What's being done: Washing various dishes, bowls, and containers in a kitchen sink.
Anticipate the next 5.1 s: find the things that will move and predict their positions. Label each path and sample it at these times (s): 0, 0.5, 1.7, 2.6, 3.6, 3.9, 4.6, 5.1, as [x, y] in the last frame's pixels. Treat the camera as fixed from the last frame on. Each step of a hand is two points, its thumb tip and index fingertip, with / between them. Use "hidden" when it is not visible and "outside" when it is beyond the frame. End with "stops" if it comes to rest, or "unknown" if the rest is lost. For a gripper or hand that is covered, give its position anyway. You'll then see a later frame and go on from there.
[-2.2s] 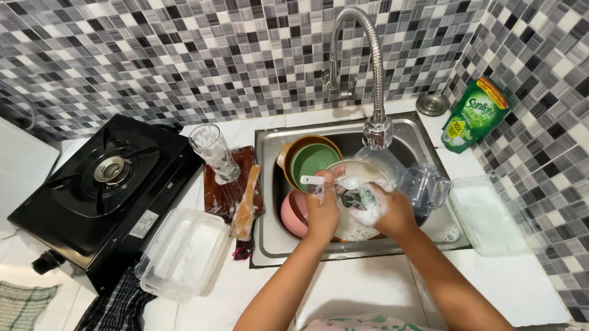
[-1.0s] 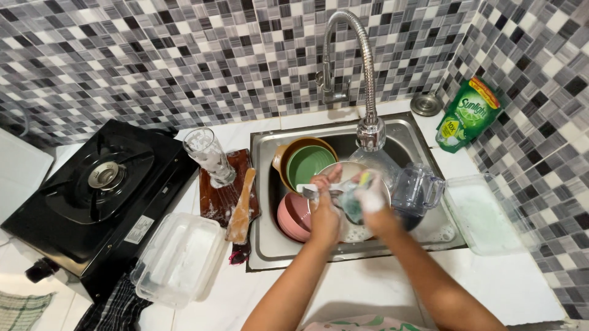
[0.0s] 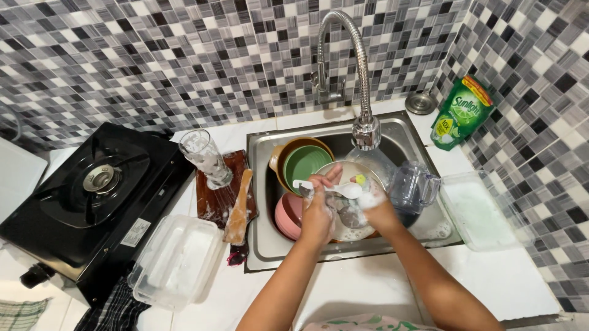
bunch of metal and white spoons: [333, 192] [331, 196] [323, 189] [331, 224] [242, 196] [178, 219] [197, 222] [196, 255]
yellow-green sponge: [362, 188] [371, 201] [358, 207] [341, 186] [343, 184] [335, 201] [366, 195] [391, 194]
left hand: [315, 180]/[327, 186] [321, 169]/[333, 182] [325, 181]/[335, 193] [339, 210]/[342, 212] [253, 207]/[252, 196] [179, 213]/[184, 208] [201, 227]/[193, 219] [298, 209]/[295, 196]
right hand: [355, 202]/[351, 181] [367, 189]/[353, 189] [360, 212]/[356, 210] [345, 198]/[338, 183] [345, 187]/[350, 176] [337, 203]/[339, 193] [370, 196]/[371, 191] [393, 191]/[395, 188]

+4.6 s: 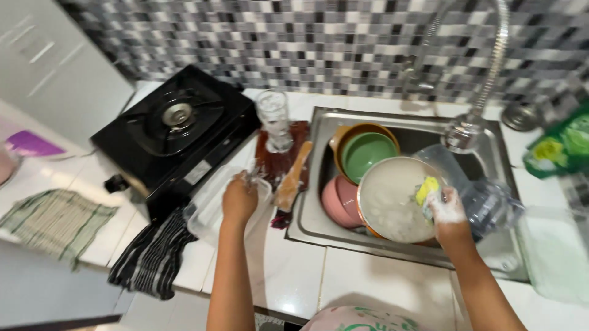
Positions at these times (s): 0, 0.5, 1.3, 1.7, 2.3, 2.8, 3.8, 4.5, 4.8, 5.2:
bunch of metal and white spoons: [250, 179] [243, 210] stops
yellow-green sponge: [427, 195] [455, 201] [421, 218] [423, 209] [448, 193] [549, 230] [411, 147] [387, 156] [358, 212] [369, 183]
light green pan with cream interior: [402, 200] [402, 200] [403, 195] [414, 186] [385, 175] [382, 189] [393, 168] [386, 192] [387, 183] [398, 184]
left hand: [254, 185]/[248, 176] [353, 192]/[352, 178] [359, 180]/[365, 162] [378, 172]/[388, 152] [342, 172]/[342, 164] [342, 192]/[335, 166] [376, 180]/[367, 155] [347, 183]/[341, 167] [342, 173]/[341, 157] [352, 170]/[351, 154]
right hand: [432, 198]/[434, 192] [459, 198]/[461, 196] [422, 221]/[422, 216] [427, 203]/[424, 204] [455, 192]/[452, 188] [551, 243]/[556, 224] [402, 145]/[407, 138] [387, 158]/[389, 148] [358, 218]/[350, 199] [368, 196]/[364, 184]

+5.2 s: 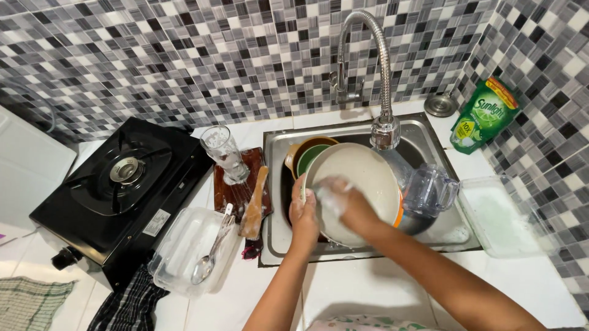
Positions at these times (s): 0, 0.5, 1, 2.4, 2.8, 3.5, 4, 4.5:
yellow-green sponge: [329, 198] [335, 192] [347, 184] [331, 222] [354, 195] [349, 232] [384, 209] hidden
light green pan with cream interior: [352, 194] [357, 199] [365, 205] [341, 187] [337, 188] [335, 189] [351, 208] [356, 203]
left hand: [308, 190]/[306, 175] [315, 193]/[312, 179] [328, 197]/[323, 180] [304, 183]/[299, 169] [304, 183]/[298, 168] [296, 180]/[291, 169] [308, 174]/[316, 174] [322, 193]/[322, 184]
right hand: [330, 210]/[325, 200] [341, 197]/[335, 187] [343, 180]/[347, 167] [338, 228]/[325, 214] [359, 201]/[351, 184] [346, 238]/[340, 224] [362, 219]/[355, 204] [401, 172]/[386, 175]

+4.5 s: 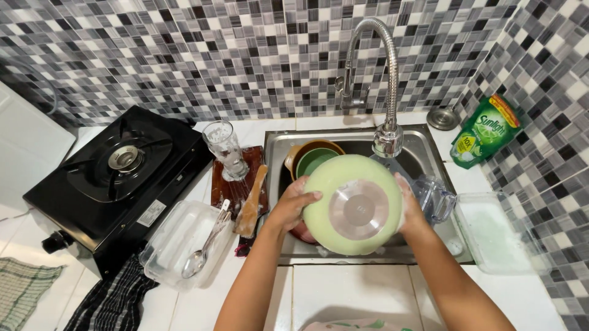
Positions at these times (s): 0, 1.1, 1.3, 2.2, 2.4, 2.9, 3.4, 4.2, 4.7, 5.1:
yellow-green sponge: hidden [383, 173] [383, 168] [386, 172] [385, 171] [367, 182] [381, 177] [379, 195] [331, 224] [382, 180]
light green pan with cream interior: [352, 204] [348, 198] [353, 202] [352, 208] [362, 206] [355, 210] [349, 203] [332, 183] [336, 189] [330, 197]
left hand: [320, 192]/[320, 183] [367, 229]/[358, 210] [373, 237]/[364, 218] [342, 209]/[328, 200] [359, 225]/[340, 216] [355, 210]/[346, 214] [313, 189]/[323, 197] [284, 183]/[288, 175] [291, 189]/[300, 181] [280, 191]/[292, 184]
right hand: [400, 175]/[385, 178] [383, 184]/[373, 182] [387, 180]/[369, 177] [384, 168]/[378, 169] [372, 170]/[371, 167] [354, 184]/[353, 179] [371, 183]/[373, 169] [370, 208]/[382, 183] [331, 236]/[322, 225] [377, 192]/[377, 180]

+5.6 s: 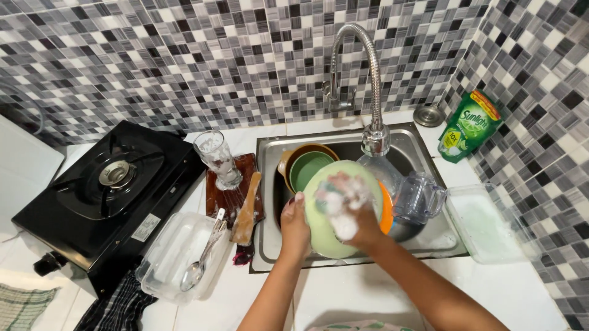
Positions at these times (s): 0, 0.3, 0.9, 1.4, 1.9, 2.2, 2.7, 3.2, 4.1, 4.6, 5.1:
yellow-green sponge: [333, 196] [366, 170] [377, 179] [383, 188] [357, 209] [328, 226] [324, 242] [329, 242] [269, 247] [244, 250] [233, 256]
light green pan with cream interior: [341, 209] [343, 203] [339, 208] [340, 209] [321, 239] [296, 257] [296, 267] [299, 264] [244, 275] [217, 275] [206, 284]
clear rectangular plastic container: [183, 257] [183, 257] [183, 257] [183, 257] [183, 257] [183, 257] [182, 255] [184, 255] [206, 204] [203, 205] [187, 204]
left hand: [300, 195]/[311, 196] [320, 202]/[319, 211] [341, 213]/[333, 221] [342, 254]/[329, 248] [275, 257]/[263, 237] [240, 280]/[231, 266] [172, 290]/[154, 289] [162, 290]/[149, 274] [174, 227]/[162, 214] [168, 226]/[150, 217] [161, 327]/[152, 319]
right hand: [325, 215]/[318, 196] [365, 178]/[361, 173] [384, 182]/[368, 181] [374, 205]/[372, 204] [346, 222]/[347, 216] [318, 237]/[320, 226] [314, 255]/[316, 247] [316, 256]/[321, 244] [260, 263]/[265, 260] [233, 267]/[238, 262] [223, 265]/[232, 267]

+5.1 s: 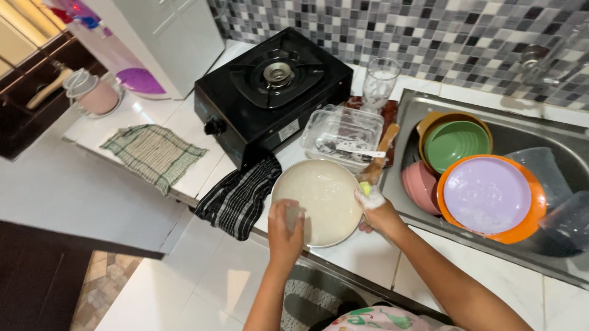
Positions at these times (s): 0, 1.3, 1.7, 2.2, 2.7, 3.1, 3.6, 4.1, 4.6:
yellow-green sponge: [365, 189] [501, 203] [483, 201] [492, 206] [519, 203] [521, 206] [533, 196] outside outside
light green pan with cream interior: [318, 202] [301, 189] stops
tall clear drinking glass: [379, 84] [386, 71] [404, 40] [409, 41] [410, 43] [398, 40] [409, 57] stops
left hand: [300, 215]/[295, 205] [407, 74]/[371, 48] [425, 43]/[396, 15] [430, 44]/[402, 21] [430, 48]/[403, 22] [417, 47]/[394, 21] [457, 52]/[435, 20] [473, 160]/[482, 153] [485, 166]/[481, 159]
right hand: [355, 193]/[357, 198] [522, 194]/[492, 200] [503, 189]/[473, 196] [512, 193]/[481, 198] [544, 197]/[512, 198] [545, 199]/[512, 200] [562, 189]/[524, 188] outside outside

